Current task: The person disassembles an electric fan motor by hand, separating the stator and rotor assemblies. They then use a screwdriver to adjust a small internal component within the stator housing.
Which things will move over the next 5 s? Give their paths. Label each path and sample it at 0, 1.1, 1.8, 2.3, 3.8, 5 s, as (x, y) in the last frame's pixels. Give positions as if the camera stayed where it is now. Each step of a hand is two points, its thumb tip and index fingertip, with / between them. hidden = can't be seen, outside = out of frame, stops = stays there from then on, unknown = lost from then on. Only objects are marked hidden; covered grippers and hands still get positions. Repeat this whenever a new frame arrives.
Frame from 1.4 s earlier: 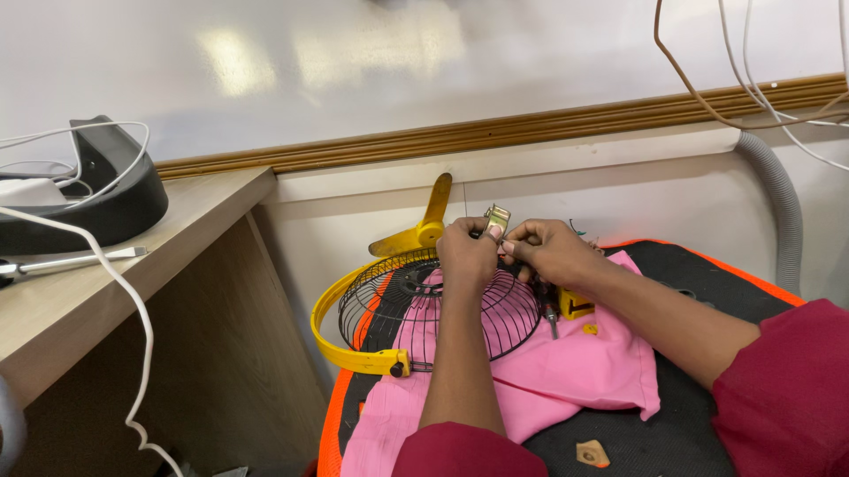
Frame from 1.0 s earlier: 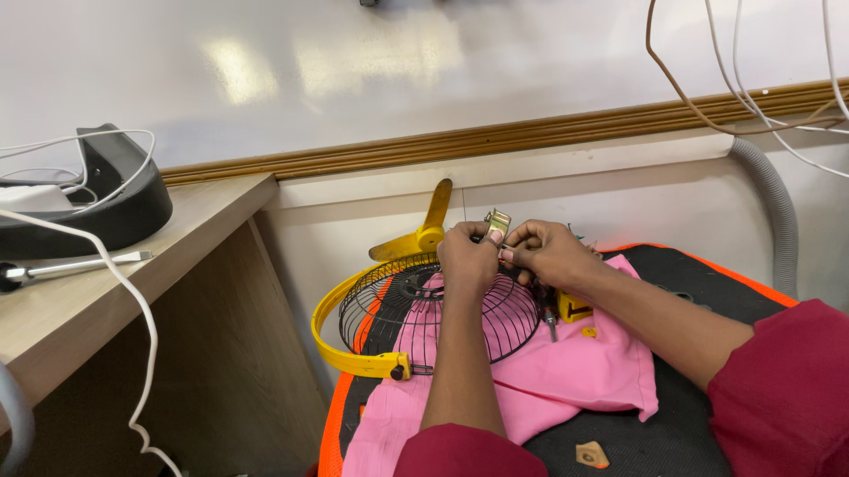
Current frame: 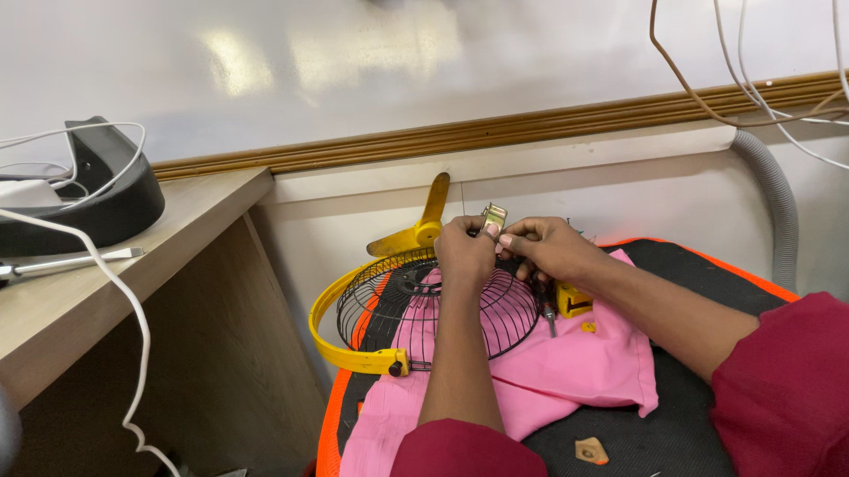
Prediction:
brass motor housing with rotor shaft: (494, 220) (495, 223) (495, 221) (489, 222) (477, 213) (506, 221)
thin silver screw: hidden hidden hidden (528, 223) (559, 224) hidden
left hand: (493, 224)/(483, 225) (496, 225)/(486, 226) (494, 226)/(485, 226) (498, 226)/(484, 227) (444, 193)/(464, 212) (516, 209)/(482, 216)
right hand: (508, 242)/(504, 245) (502, 245)/(502, 248) (508, 247)/(511, 246) (522, 229)/(515, 225) (542, 225)/(528, 221) (529, 231)/(523, 226)

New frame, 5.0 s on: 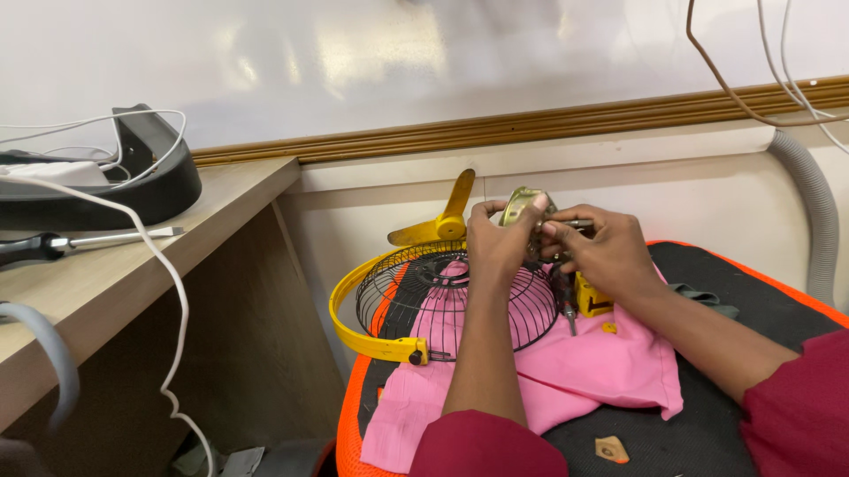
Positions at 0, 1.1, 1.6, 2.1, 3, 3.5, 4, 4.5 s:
brass motor housing with rotor shaft: (528, 216) (529, 217) (531, 213) (517, 212) (509, 215) (532, 226) (524, 226) (507, 211)
thin silver screw: hidden hidden hidden (576, 195) (554, 209) (556, 207) stops
left hand: (540, 204)/(502, 209) (521, 190)/(498, 200) (552, 195)/(520, 196) (534, 187)/(499, 192) (512, 194)/(494, 195) (501, 182)/(505, 198) (494, 185)/(500, 200) (525, 209)/(499, 208)
right hand: (552, 227)/(545, 221) (552, 223)/(548, 222) (563, 220)/(557, 221) (582, 202)/(581, 184) (563, 212)/(555, 203) (574, 213)/(564, 204) (559, 213)/(557, 206) (573, 211)/(567, 205)

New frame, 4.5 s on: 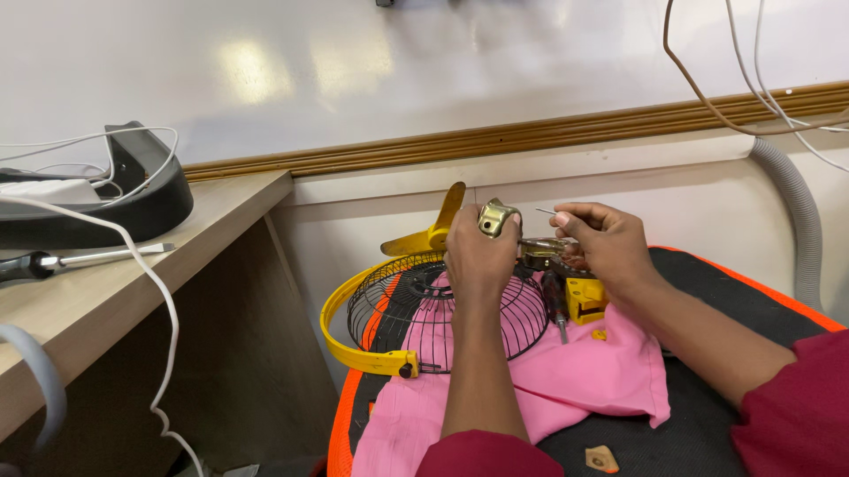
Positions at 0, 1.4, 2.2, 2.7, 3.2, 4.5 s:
brass motor housing with rotor shaft: (497, 220) (512, 229) (512, 230) (510, 229) (514, 231) (506, 228)
thin silver screw: (548, 212) (535, 232) stops
left hand: (515, 218)/(490, 218) (523, 234)/(503, 207) (525, 235)/(506, 206) (526, 234)/(504, 207) (529, 235)/(508, 209) (522, 229)/(498, 206)
right hand: (562, 219)/(556, 213) (538, 230)/(539, 240) (539, 230)/(540, 235) (536, 235)/(540, 231) (537, 230)/(532, 242) (534, 231)/(534, 232)

